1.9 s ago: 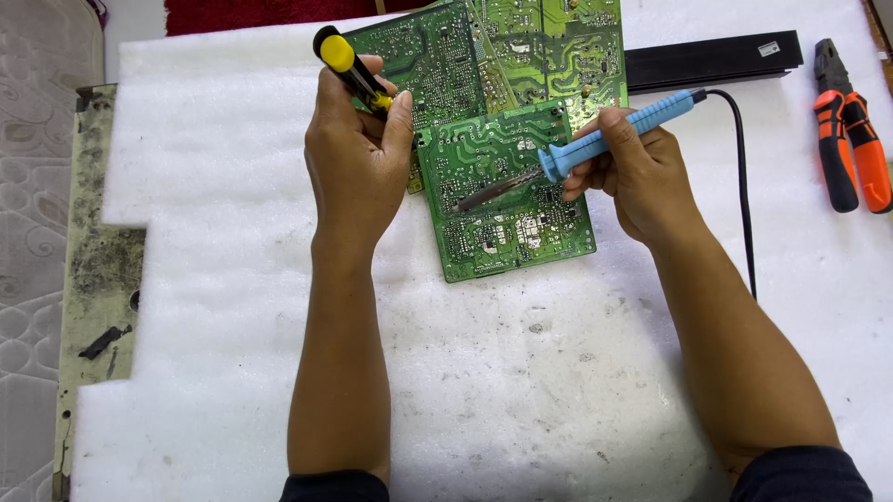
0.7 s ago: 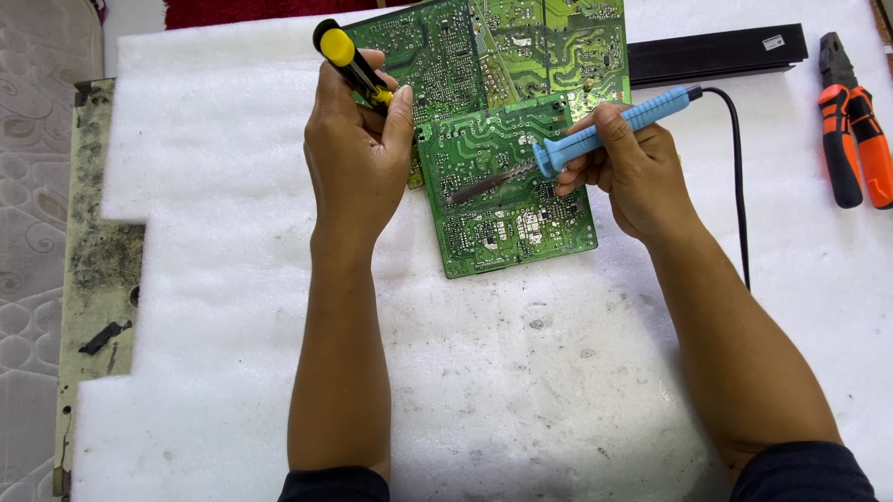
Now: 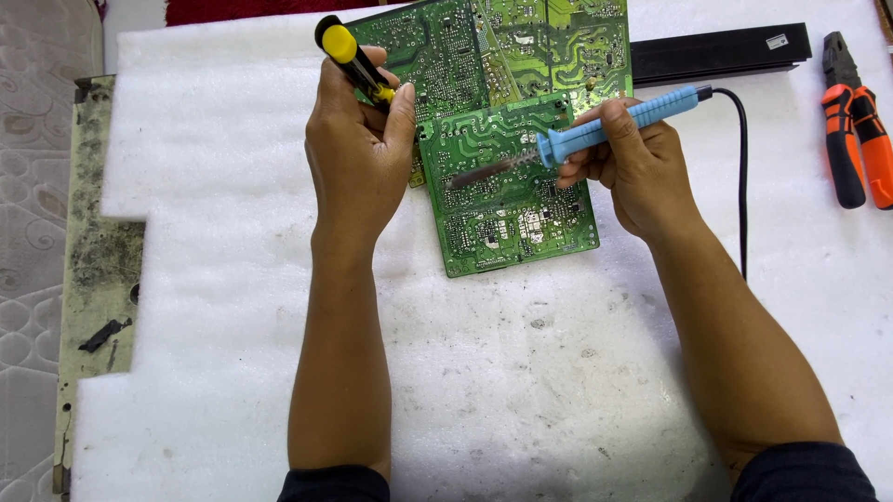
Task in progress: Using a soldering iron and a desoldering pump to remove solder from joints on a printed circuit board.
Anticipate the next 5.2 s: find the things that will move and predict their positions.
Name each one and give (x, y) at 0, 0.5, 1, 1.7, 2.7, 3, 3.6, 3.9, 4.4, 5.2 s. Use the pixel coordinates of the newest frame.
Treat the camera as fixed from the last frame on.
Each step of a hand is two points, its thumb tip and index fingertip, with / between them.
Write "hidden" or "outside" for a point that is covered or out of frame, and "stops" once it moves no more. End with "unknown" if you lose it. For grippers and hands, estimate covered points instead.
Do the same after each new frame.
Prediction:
blue soldering iron: (571, 141) (572, 150) (581, 151) (653, 116) (642, 147) (649, 150) (635, 158) (638, 153) (632, 155) (649, 149)
black and yellow desoldering pump: (370, 79) (371, 81) (339, 80) (410, 101) (373, 108) (405, 133) (399, 122) (354, 100) (401, 88) (424, 103)
left hand: (408, 89)/(383, 60) (407, 88)/(384, 61) (377, 82)/(349, 51) (449, 115)/(431, 81) (382, 74)/(355, 60) (392, 85)/(390, 89) (381, 75)/(381, 77) (337, 65)/(326, 48) (432, 85)/(415, 54) (445, 92)/(447, 98)
right hand: (611, 105)/(575, 127) (604, 109)/(576, 137) (615, 107)/(584, 136) (698, 62)/(662, 99) (684, 128)/(654, 148) (694, 139)/(663, 153) (677, 145)/(652, 156) (677, 137)/(653, 146) (665, 135)/(646, 146) (685, 128)/(664, 140)

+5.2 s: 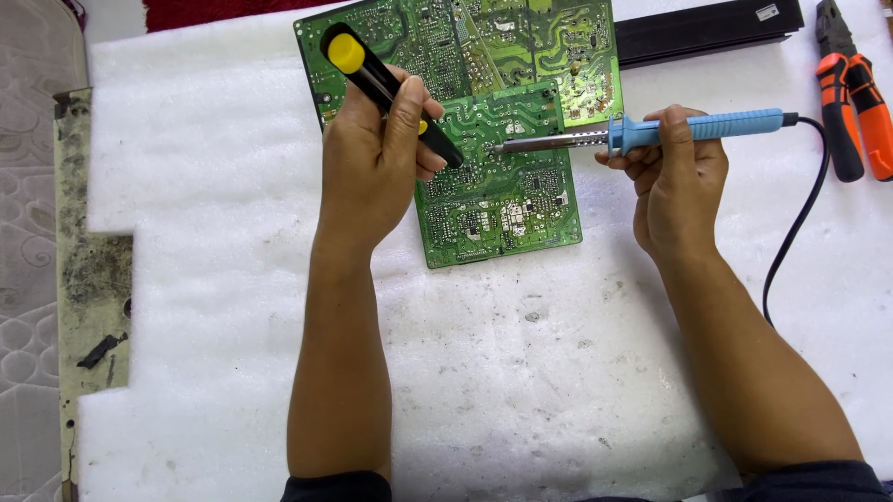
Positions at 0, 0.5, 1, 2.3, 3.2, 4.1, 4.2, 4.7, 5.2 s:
blue soldering iron: (636, 134) (635, 132) (636, 131) (640, 130) (641, 135) (656, 136) (664, 134) (685, 118) (678, 115)
left hand: (416, 89)/(421, 95) (424, 92)/(429, 93) stops
right hand: (671, 110)/(651, 123) (668, 106)/(648, 121) (668, 105)/(648, 120) (672, 101)/(655, 121) (673, 104)/(656, 123) (689, 104)/(671, 129) (698, 101)/(678, 124) (725, 87)/(701, 108) (719, 88)/(696, 105)

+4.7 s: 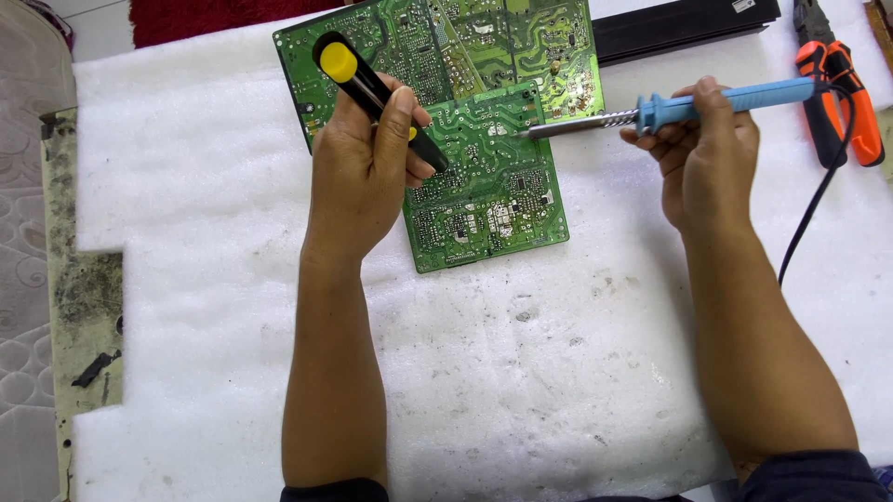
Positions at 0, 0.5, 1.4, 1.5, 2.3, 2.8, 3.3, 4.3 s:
blue soldering iron: (664, 113) (657, 110) (605, 126) (609, 124) (627, 126) (632, 135) (624, 140) (622, 50)
right hand: (702, 80)/(680, 102) (696, 82)/(675, 99) (638, 101)/(620, 113) (641, 99)/(622, 112) (658, 98)/(641, 115) (658, 99)/(642, 127) (654, 104)/(634, 130) (658, 3)/(639, 37)

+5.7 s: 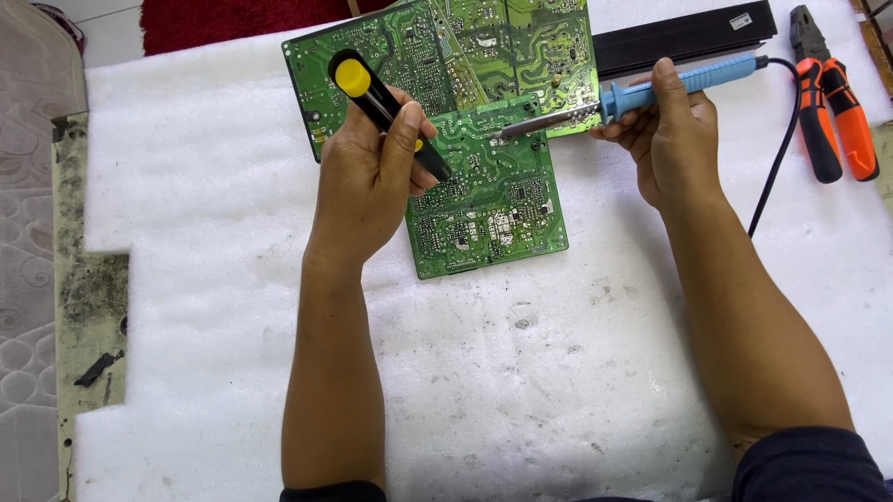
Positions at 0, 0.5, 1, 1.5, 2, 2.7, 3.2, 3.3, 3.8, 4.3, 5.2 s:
blue soldering iron: (627, 99) (609, 109) (608, 106) (618, 88) (617, 93) (621, 94) (613, 98) (618, 94) (605, 103) (609, 94) (577, 103)
left hand: (413, 113)/(421, 117) (416, 118)/(423, 118) (411, 117)/(420, 113) (410, 117)/(420, 115) (410, 116)/(419, 115) (413, 119)/(422, 124) (436, 137)/(427, 134) (438, 138)/(427, 137) (438, 148)/(427, 128) (435, 146)/(425, 127) (440, 153)/(433, 138)
right hand: (663, 61)/(649, 98) (639, 72)/(622, 116) (639, 67)/(623, 108) (657, 59)/(628, 80) (654, 60)/(630, 84) (668, 64)/(644, 93) (657, 64)/(627, 102) (664, 62)/(634, 97) (644, 70)/(621, 104) (652, 69)/(617, 87) (614, 81)/(585, 94)

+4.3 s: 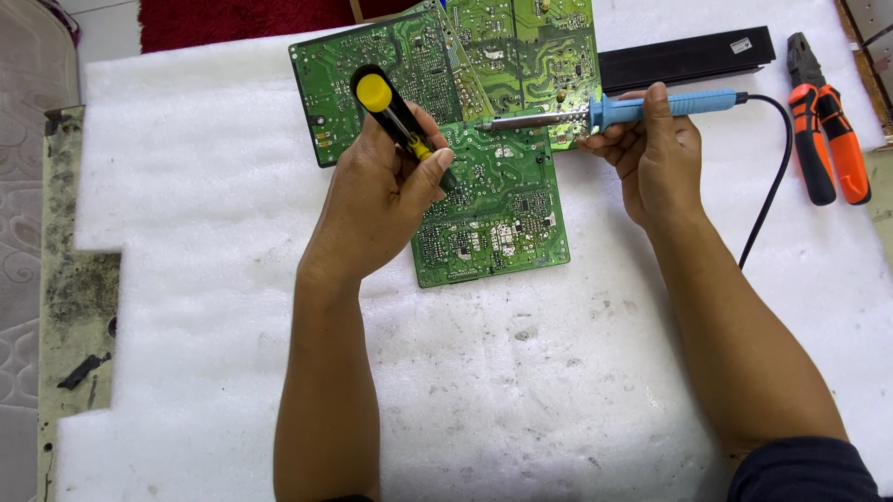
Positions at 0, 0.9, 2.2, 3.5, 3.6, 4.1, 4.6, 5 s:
blue soldering iron: (614, 112) (583, 119) (592, 121) (584, 124) (585, 122) (599, 117) (590, 117) (588, 118)
black and yellow desoldering pump: (405, 130) (410, 137) (415, 141) (422, 149) (417, 146) (363, 119) (376, 124) (374, 125)
left hand: (445, 157)/(436, 137) (450, 164)/(444, 149) (453, 168)/(448, 158) (458, 175)/(453, 169) (454, 174)/(451, 169) (412, 130)/(399, 118) (421, 139)/(411, 128) (421, 141)/(414, 129)
right hand: (658, 89)/(622, 105) (621, 99)/(591, 110) (632, 99)/(603, 119) (619, 102)/(590, 114) (624, 99)/(591, 113) (640, 94)/(608, 114) (630, 98)/(602, 107) (629, 100)/(603, 109)

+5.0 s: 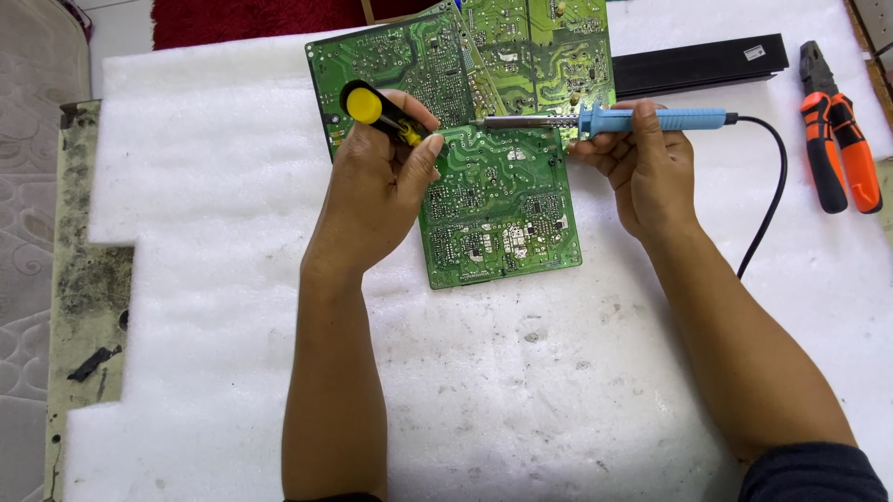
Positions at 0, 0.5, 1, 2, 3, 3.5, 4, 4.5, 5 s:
blue soldering iron: (603, 121) (592, 127) (595, 125) (627, 132) (657, 111) (656, 111) (664, 110) (632, 123) (627, 121)
black and yellow desoldering pump: (393, 124) (369, 115) (373, 115) (376, 115) (433, 133) (436, 136) (435, 134) (429, 132) (425, 132)
left hand: (439, 141)/(432, 129) (415, 128)/(403, 116) (417, 130)/(405, 118) (425, 130)/(410, 112) (470, 158)/(466, 146) stops
right hand: (645, 104)/(617, 113) (631, 108)/(606, 117) (634, 107)/(605, 116) (665, 99)/(639, 136) (707, 82)/(670, 104) (705, 88)/(668, 107) (719, 85)/(672, 107) (676, 98)/(644, 121) (673, 98)/(634, 117)

